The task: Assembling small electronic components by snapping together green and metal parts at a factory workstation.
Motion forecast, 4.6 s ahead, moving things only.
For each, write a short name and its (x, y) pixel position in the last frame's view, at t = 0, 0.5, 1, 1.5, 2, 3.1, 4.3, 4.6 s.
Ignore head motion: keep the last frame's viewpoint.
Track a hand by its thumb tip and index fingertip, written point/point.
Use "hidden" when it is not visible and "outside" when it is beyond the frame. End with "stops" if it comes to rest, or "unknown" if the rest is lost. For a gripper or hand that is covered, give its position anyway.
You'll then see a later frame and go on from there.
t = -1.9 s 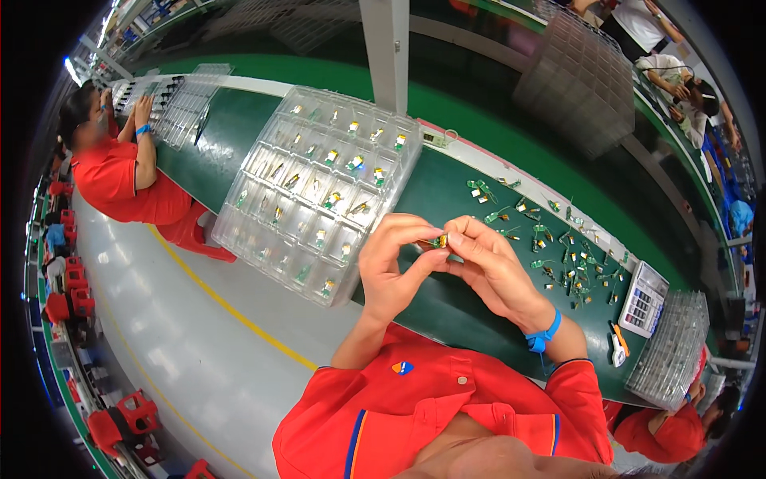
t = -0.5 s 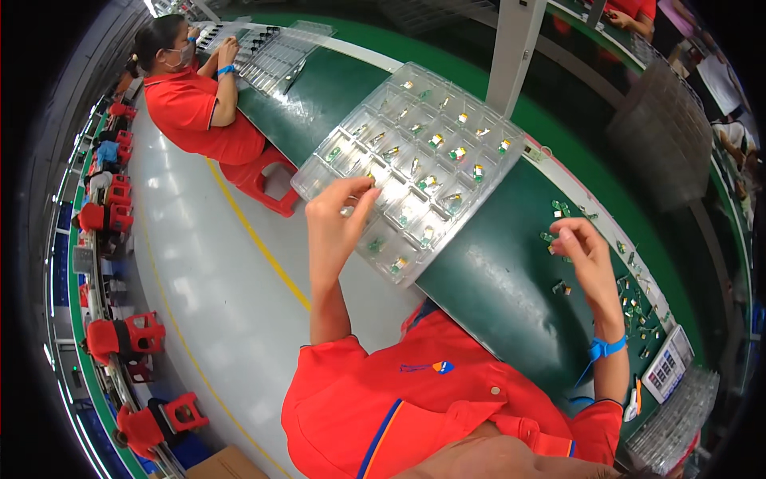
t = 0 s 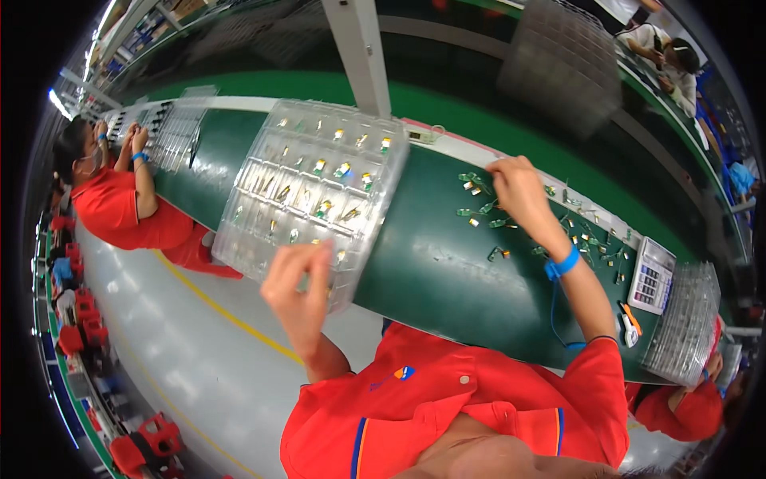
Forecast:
small green circuit board with battery: hidden (467, 209) (456, 229) (452, 225) (464, 239) (472, 225) (488, 217) (489, 219)
left hand: (329, 250)/(327, 242) (445, 214)/(447, 203) (448, 227)/(456, 213) (441, 228)/(443, 214) (454, 248)/(451, 214) (460, 221)/(467, 212) (476, 218)/(477, 206) (476, 217)/(480, 207)
right hand: (495, 176)/(495, 170) (477, 201)/(479, 198) (468, 233)/(470, 214) (467, 236)/(469, 217) (487, 213)/(481, 211) (495, 243)/(491, 222) (504, 231)/(510, 215) (509, 237)/(509, 219)

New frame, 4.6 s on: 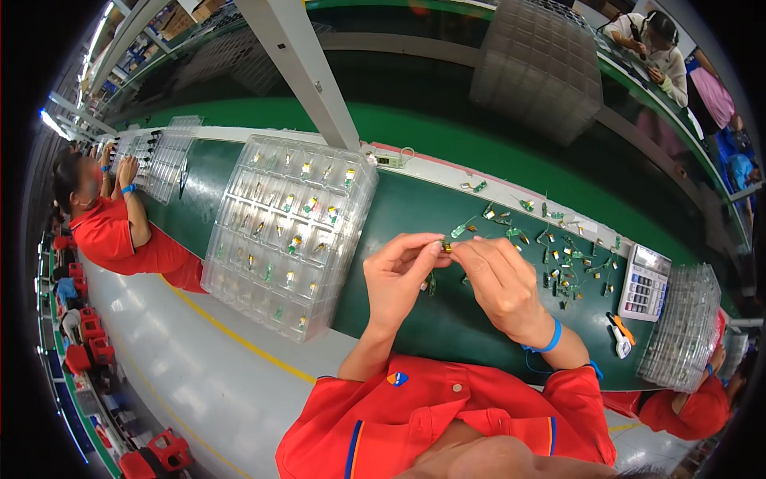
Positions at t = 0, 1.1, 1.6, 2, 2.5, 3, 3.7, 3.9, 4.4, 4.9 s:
small green circuit board with battery: (446, 248) (444, 253) (447, 256) (448, 263) (444, 273) (445, 274) (449, 259) (456, 246) (430, 270) (403, 293)
left hand: (433, 246)/(437, 236) (439, 257)/(441, 245) (431, 252)/(431, 237) (435, 261)/(432, 252) (441, 267)/(438, 263) (440, 265)/(436, 273) (438, 261)/(435, 273) (394, 255)/(396, 262) (424, 278)/(419, 267) (389, 293)/(384, 282)
right hand: (470, 263)/(464, 248) (455, 259)/(458, 251) (449, 270)/(458, 250) (451, 279)/(456, 262) (449, 286)/(454, 272) (446, 288)/(453, 274) (454, 256)/(456, 247) (464, 241)/(462, 239) (435, 262)/(429, 271) (419, 297)/(411, 291)

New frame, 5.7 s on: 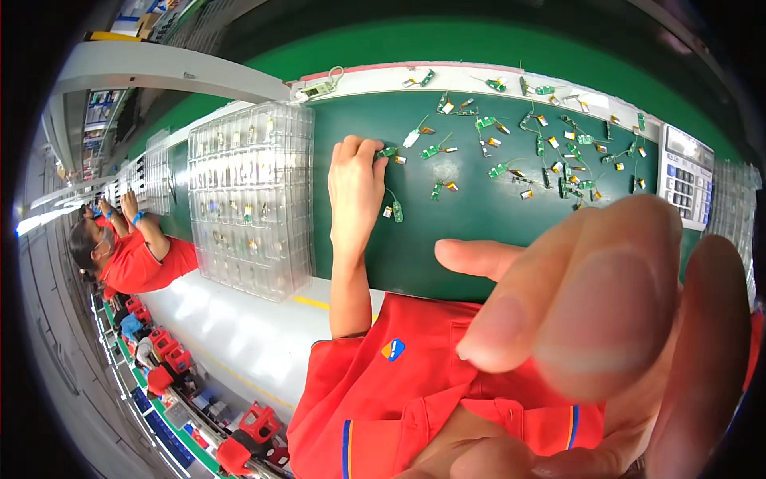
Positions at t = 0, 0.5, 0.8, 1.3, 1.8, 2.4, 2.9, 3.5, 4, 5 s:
small green circuit board with battery: (390, 153) (366, 145) (362, 160) (358, 170) (362, 168) (369, 180) (374, 178) (380, 170) (378, 171) (368, 196)
left hand: (383, 157)/(381, 146) (363, 159)/(358, 140) (370, 169)/(369, 151) (366, 172)/(364, 155) (366, 174)/(366, 156) (365, 177)/(365, 170) (367, 176)/(369, 168) (369, 177)/(373, 162) (368, 174)/(365, 164) (366, 198)/(348, 187)
right hand: (661, 314)/(696, 220) (414, 300)/(406, 262) (412, 178)/(376, 161) (385, 184)/(367, 170) (405, 183)/(375, 170) (411, 183)/(389, 174) (413, 185)/(397, 178) (404, 179)/(410, 168) (394, 182)/(398, 161) (395, 211)/(382, 183)

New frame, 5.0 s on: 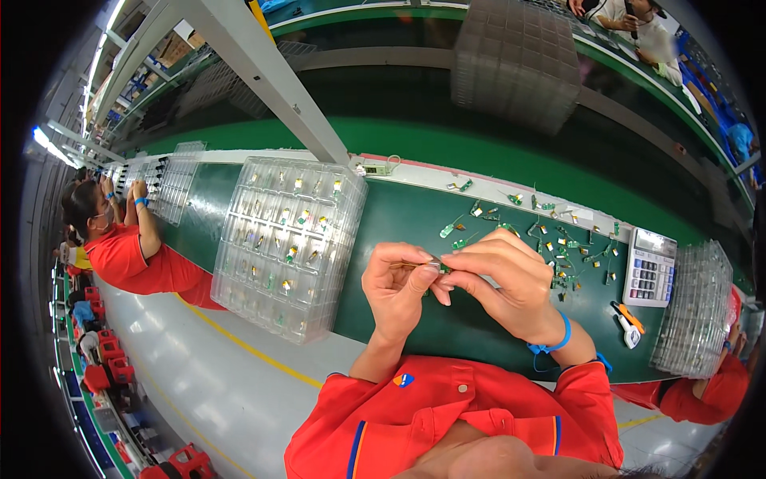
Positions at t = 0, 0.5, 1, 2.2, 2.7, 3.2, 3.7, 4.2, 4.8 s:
left hand: (429, 269)/(418, 258) (438, 274)/(434, 257) (432, 276)/(432, 264) (428, 281)/(425, 277) (426, 277)/(427, 273) (424, 271)/(425, 262) (426, 264)/(433, 269) (430, 255)/(436, 258) (430, 264)/(422, 272)
right hand: (450, 281)/(453, 258) (455, 281)/(464, 263) (451, 281)/(457, 266) (451, 287)/(454, 273) (452, 280)/(453, 266) (451, 278)/(452, 262) (449, 276)/(452, 261) (447, 262)/(447, 243) (448, 258)/(448, 249)

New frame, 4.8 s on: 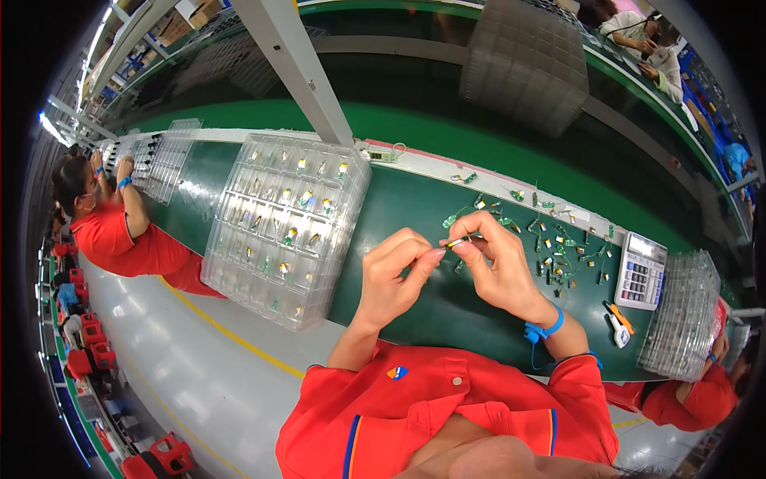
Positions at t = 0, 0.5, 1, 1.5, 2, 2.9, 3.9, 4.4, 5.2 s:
small green circuit board with battery: (455, 242) (417, 251) (268, 268) (287, 273) (305, 278) stops
small green circuit board with battery: hidden (418, 276) (424, 274) (430, 268) (436, 257) (442, 265) (467, 276) (432, 254) (428, 248)
left hand: (439, 251)/(430, 259) (415, 262)/(408, 247) (267, 272)/(261, 266) (290, 267)/(284, 258) (413, 296)/(412, 272) (427, 262)/(436, 252) (456, 269)/(466, 266) (422, 243)/(430, 240) (412, 246)/(420, 238)
right hand: (457, 246)/(457, 237) (427, 249)/(421, 241) (426, 281)/(443, 268) (436, 266)/(443, 263) (440, 256)/(441, 259) (441, 269)/(442, 272) (466, 263)/(463, 252) (452, 259)/(445, 240) (445, 255)/(442, 236)

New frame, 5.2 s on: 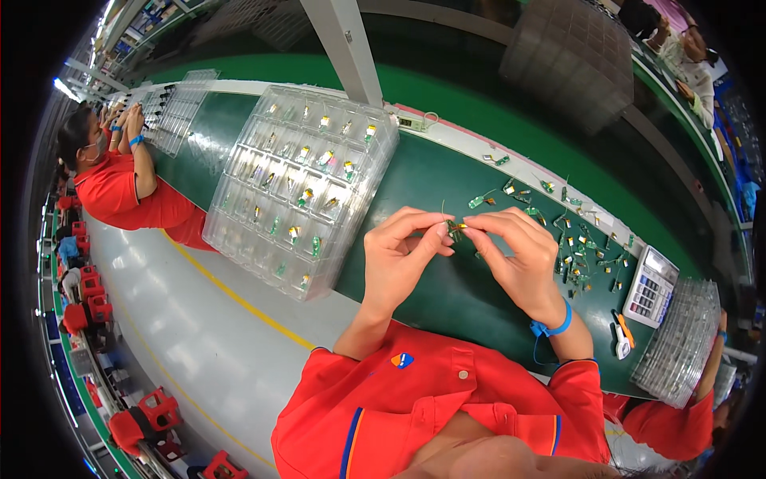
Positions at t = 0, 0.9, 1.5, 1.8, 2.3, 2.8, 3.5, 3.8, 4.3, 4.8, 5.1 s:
small green circuit board with battery: (456, 229) (458, 229) (463, 228) (463, 231) (466, 222) (470, 220) (477, 230) (475, 240) (478, 240) (475, 239) (476, 248)
left hand: (440, 225)/(448, 217) (449, 225)/(455, 216) (451, 225)/(457, 214) (453, 223)/(457, 215) (452, 217)/(461, 208) (459, 224)/(464, 212) (460, 222)/(459, 208) (461, 239)/(456, 228) (464, 232)/(460, 221) (464, 228)/(465, 212) (470, 244)/(461, 257)
right hand: (473, 239)/(475, 219) (483, 246)/(477, 226) (488, 248)/(483, 230) (487, 244)/(486, 234) (478, 234)/(481, 227) (478, 231)/(481, 223) (480, 241)/(495, 227) (480, 253)/(493, 234) (483, 255)/(498, 236) (486, 256)/(499, 237) (482, 261)/(495, 242)

